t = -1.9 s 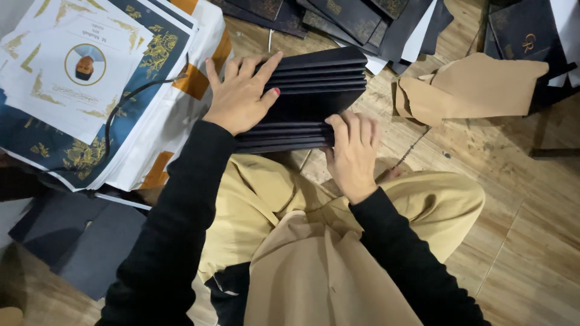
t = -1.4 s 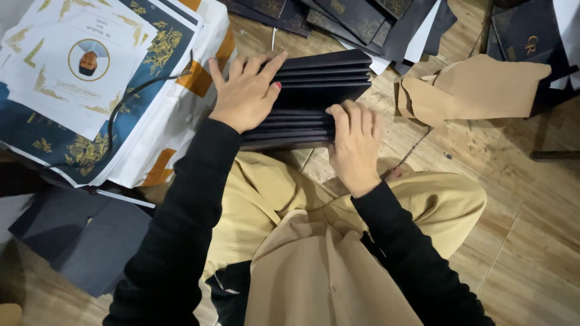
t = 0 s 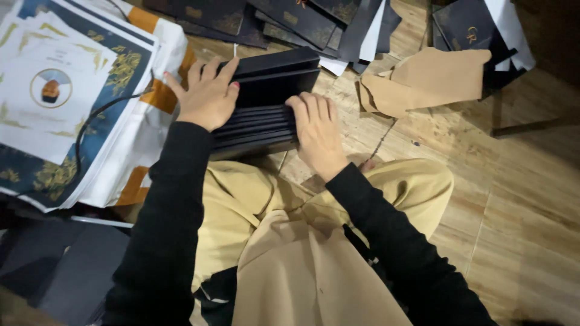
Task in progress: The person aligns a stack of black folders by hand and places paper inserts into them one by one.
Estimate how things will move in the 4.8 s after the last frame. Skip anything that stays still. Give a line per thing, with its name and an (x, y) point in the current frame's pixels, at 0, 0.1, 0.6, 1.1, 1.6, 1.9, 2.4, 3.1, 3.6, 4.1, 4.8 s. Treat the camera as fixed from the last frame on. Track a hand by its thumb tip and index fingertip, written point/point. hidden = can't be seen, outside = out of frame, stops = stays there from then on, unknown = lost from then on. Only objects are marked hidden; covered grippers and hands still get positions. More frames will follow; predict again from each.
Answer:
stack of black folders: (261, 104) (261, 104) (262, 108) (266, 110) (282, 104) (272, 89) (275, 90) (286, 94) (285, 97) (285, 97) (281, 97)
left hand: (233, 81)/(235, 59) (234, 83)/(236, 61) (260, 104)/(238, 68) (265, 143)/(252, 85) (260, 139)/(242, 83) (258, 130)/(226, 83) (260, 130)/(186, 28) (257, 130)/(252, 71) (279, 141)/(251, 71) (266, 134)/(251, 72) (269, 137)/(248, 72)
right hand: (304, 129)/(288, 97) (303, 128)/(288, 83) (298, 134)/(288, 89) (311, 139)/(341, 70) (307, 121)/(312, 71) (271, 116)/(249, 61) (270, 131)/(252, 74) (277, 141)/(265, 118) (311, 124)/(300, 104) (284, 138)/(275, 117) (310, 126)/(303, 104)

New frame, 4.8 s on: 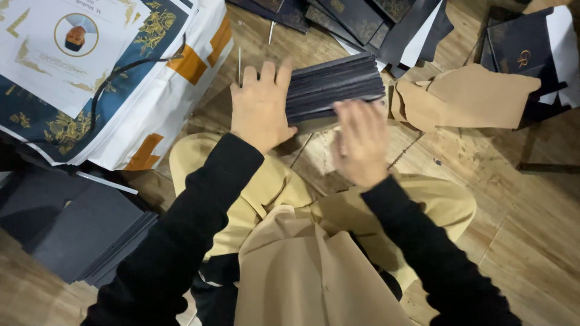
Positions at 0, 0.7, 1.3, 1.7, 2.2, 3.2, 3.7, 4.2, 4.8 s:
left hand: (293, 131)/(286, 59) (284, 133)/(288, 55) (261, 121)/(295, 52) (271, 135)/(297, 58) stops
right hand: (340, 128)/(339, 104) (331, 125)/(326, 104) (279, 135)/(269, 116) (327, 122)/(321, 104) (346, 120)/(359, 91) (325, 123)/(345, 89) (339, 118)/(355, 83) (305, 117)/(314, 92) (362, 116)/(356, 84)

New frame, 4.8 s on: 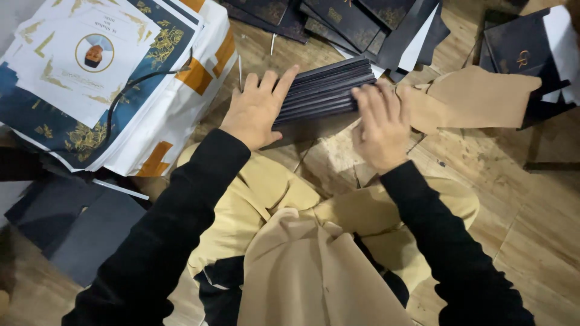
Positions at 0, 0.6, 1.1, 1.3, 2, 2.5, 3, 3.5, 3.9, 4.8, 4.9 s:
left hand: (278, 137)/(292, 68) (267, 129)/(292, 58) (277, 133)/(291, 59) (276, 134)/(290, 59) (274, 134)/(290, 59) (276, 134)/(290, 59) (275, 133)/(290, 56) (277, 136)/(294, 63) (284, 143)/(296, 81) (262, 144)/(247, 98) (263, 147)/(247, 96)
right hand: (361, 117)/(353, 87) (269, 142)/(286, 101) (325, 113)/(322, 86) (354, 112)/(356, 78) (310, 127)/(315, 89) (333, 111)/(334, 84) (363, 105)/(391, 55) (351, 120)/(374, 58) (344, 133)/(344, 99) (302, 126)/(288, 76) (300, 130)/(285, 76)

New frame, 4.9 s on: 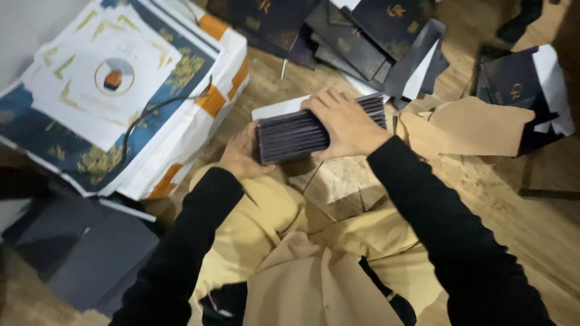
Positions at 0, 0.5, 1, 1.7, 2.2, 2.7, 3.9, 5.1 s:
stack of black folders: (321, 129) (324, 123) (330, 119) (333, 122) (333, 123) (330, 124) (317, 128) (312, 126)
left hand: (275, 172)/(260, 122) (319, 171)/(300, 81) (301, 148)/(299, 89) (299, 160)/(299, 87) (306, 161)/(301, 90) (307, 162)/(298, 90) (358, 85)/(337, 47) (313, 81)/(298, 53)
right hand: (316, 161)/(303, 109) (312, 157)/(307, 103) (312, 141)/(307, 108) (336, 132)/(328, 103) (341, 164)/(362, 96) (311, 86)/(342, 47) (343, 87)/(343, 73) (348, 84)/(344, 77)

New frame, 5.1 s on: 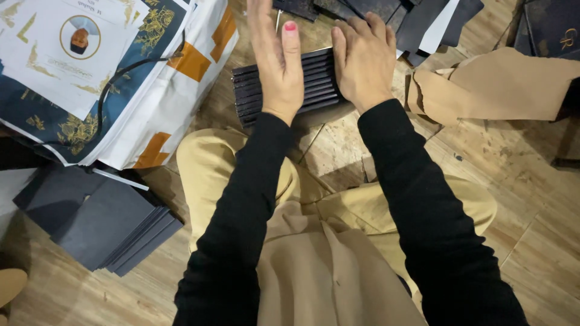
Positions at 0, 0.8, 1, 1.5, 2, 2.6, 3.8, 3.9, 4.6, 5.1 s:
stack of black folders: (299, 86) (305, 87) (306, 83) (309, 78) (310, 84) (309, 84) stops
left hand: (288, 27)/outside (293, 64)/(260, 6) (322, 119)/(296, 39) (305, 110)/(296, 40) (304, 112)/(295, 46) (313, 119)/(297, 45) (322, 100)/(302, 49) (322, 101)/(303, 48) (319, 100)/(302, 44) (304, 104)/(304, 41)
right hand: (338, 30)/(337, 24) (336, 30)/(338, 27) (338, 28)/(338, 22) (320, 115)/(315, 98) (317, 132)/(314, 107) (347, 124)/(339, 99) (359, 120)/(363, 96) (354, 120)/(360, 96) (340, 123)/(333, 102) (328, 116)/(331, 99)

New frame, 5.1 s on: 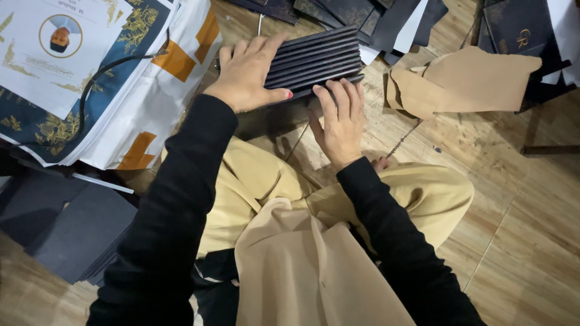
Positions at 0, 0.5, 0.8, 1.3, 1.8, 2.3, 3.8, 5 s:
left hand: (291, 95)/(288, 34) (273, 102)/(282, 33) (255, 107)/(269, 33) (238, 112)/(262, 35) (254, 107)/(266, 34) (304, 92)/(301, 25) (310, 82)/(299, 18) (312, 80)/(300, 18)
right hand: (315, 106)/(317, 88) (310, 101)/(318, 87) (306, 100)/(317, 86) (305, 99)/(317, 85) (307, 101)/(317, 85) (308, 102)/(319, 86) (327, 98)/(342, 77) (302, 100)/(320, 80)

